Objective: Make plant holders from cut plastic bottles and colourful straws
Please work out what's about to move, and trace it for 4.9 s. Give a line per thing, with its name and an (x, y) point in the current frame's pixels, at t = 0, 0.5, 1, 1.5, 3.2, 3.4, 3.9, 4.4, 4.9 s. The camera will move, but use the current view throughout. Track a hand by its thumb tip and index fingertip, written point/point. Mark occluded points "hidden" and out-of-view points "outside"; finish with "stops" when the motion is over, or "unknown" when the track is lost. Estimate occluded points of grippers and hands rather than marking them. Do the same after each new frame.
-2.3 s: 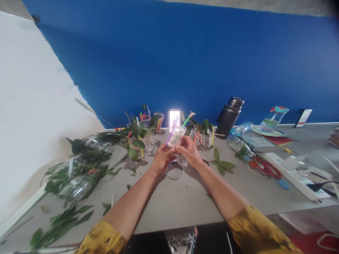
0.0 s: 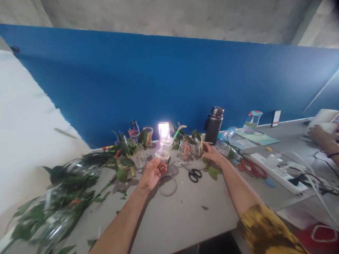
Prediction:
blue straw: hidden hidden hidden hidden (208, 153) (205, 149) (167, 146) stops
clear bottle planter with yellow straw and leaves: (197, 147) (205, 144) (203, 146) stops
right hand: (202, 154)/(199, 144) (204, 150)/(206, 145) (198, 152)/(196, 153) (192, 150)/(190, 148) (210, 162)/(208, 167) (203, 163)/(199, 163) (165, 156)/(165, 159) (166, 155)/(168, 159) (165, 156)/(168, 159)

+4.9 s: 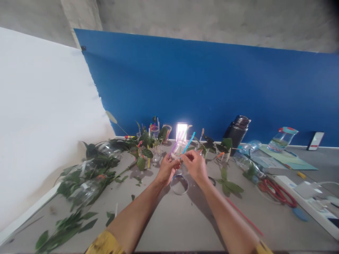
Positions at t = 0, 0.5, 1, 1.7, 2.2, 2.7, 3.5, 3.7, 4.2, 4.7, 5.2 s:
clear cut-bottle cup with purple and green straws: (179, 150) (182, 150) (183, 153) (185, 153) (184, 154) (186, 154) (184, 154) (185, 154) (184, 152) (181, 154) (178, 157)
blue straw: (189, 144) (192, 147) (192, 149) (195, 152) (195, 153) (196, 154) (192, 152) (193, 150) (191, 148) (184, 151) (180, 157)
left hand: (182, 160)/(178, 154) (183, 162)/(181, 156) (184, 162)/(182, 160) (186, 165)/(184, 162) (186, 164)/(182, 162) (187, 164)/(182, 165) (179, 160)/(180, 157) (181, 164)/(180, 155) (180, 162)/(179, 154) (183, 165)/(177, 151) (182, 166)/(179, 157)
right hand: (183, 154)/(185, 158) (188, 152)/(188, 155) (189, 152)/(193, 160) (189, 159)/(189, 160) (186, 160)/(188, 161) (188, 160)/(192, 163) (187, 150)/(195, 160) (189, 148)/(194, 156) (189, 146)/(190, 150) (181, 156)/(184, 160) (180, 163)/(177, 163)

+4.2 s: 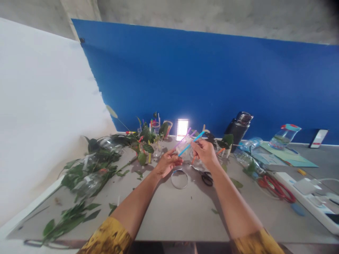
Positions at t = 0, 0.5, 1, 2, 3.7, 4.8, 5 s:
clear cut-bottle cup with purple and green straws: (184, 147) (181, 150) (179, 153) (175, 153) (182, 157) stops
blue straw: (191, 143) (185, 147) (180, 153) (174, 151) (180, 155) stops
clear bottle planter with yellow straw and leaves: (225, 149) (225, 149) (225, 149) (225, 149) (225, 149) (222, 148) (219, 154)
left hand: (180, 157)/(180, 150) (184, 161)/(178, 146) (182, 161)/(180, 153) (179, 156)/(175, 150) (185, 165)/(182, 150) (184, 166)/(180, 150) unknown
right hand: (189, 141)/(191, 146) (182, 152)/(184, 156) (180, 158)/(178, 158) (182, 174)/(186, 180) (204, 161)/(207, 167) (226, 151)/(226, 152) unknown

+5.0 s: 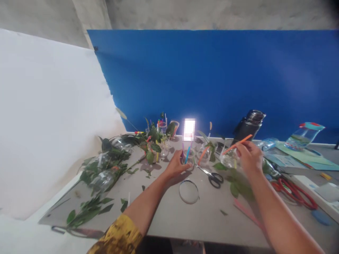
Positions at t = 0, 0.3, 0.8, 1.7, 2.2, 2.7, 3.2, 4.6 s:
orange straw: (232, 150) (223, 149) (233, 151) (232, 147) (249, 139) (268, 131) (208, 146) (207, 150)
clear bottle planter with yellow straw and leaves: (227, 154) (221, 166) (219, 165) (229, 158) (232, 167) (236, 178) stops

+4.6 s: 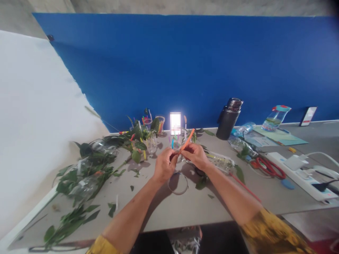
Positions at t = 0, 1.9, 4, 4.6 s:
blue straw: (173, 144) (172, 148) (166, 145) (165, 144)
orange straw: (187, 142) (180, 150) (172, 148) (171, 148)
left hand: (179, 155)/(178, 159) (181, 160)/(175, 142) (177, 158)/(172, 145) (178, 160)/(174, 148)
right hand: (179, 152)/(180, 151) (181, 157)/(181, 159) (181, 151)/(178, 152) (182, 154)/(178, 154)

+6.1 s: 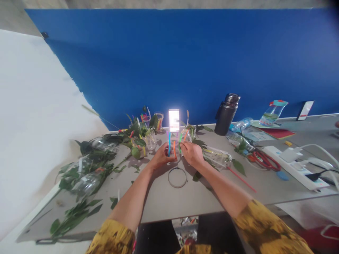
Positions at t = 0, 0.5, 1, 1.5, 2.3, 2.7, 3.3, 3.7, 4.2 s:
blue straw: (169, 143) (167, 141) (167, 141) (163, 139) stops
orange straw: (174, 148) (173, 146) (172, 145) (168, 143) stops
left hand: (177, 159)/(175, 147) (176, 156)/(172, 146) (173, 155)/(170, 144) (173, 153)/(169, 144) (174, 152)/(169, 141) stops
right hand: (182, 144)/(180, 148) (183, 143)/(181, 147) (183, 144)/(181, 148) (182, 146)/(180, 149) (179, 155)/(179, 156) (179, 154)/(179, 155) (179, 153)/(179, 155) stops

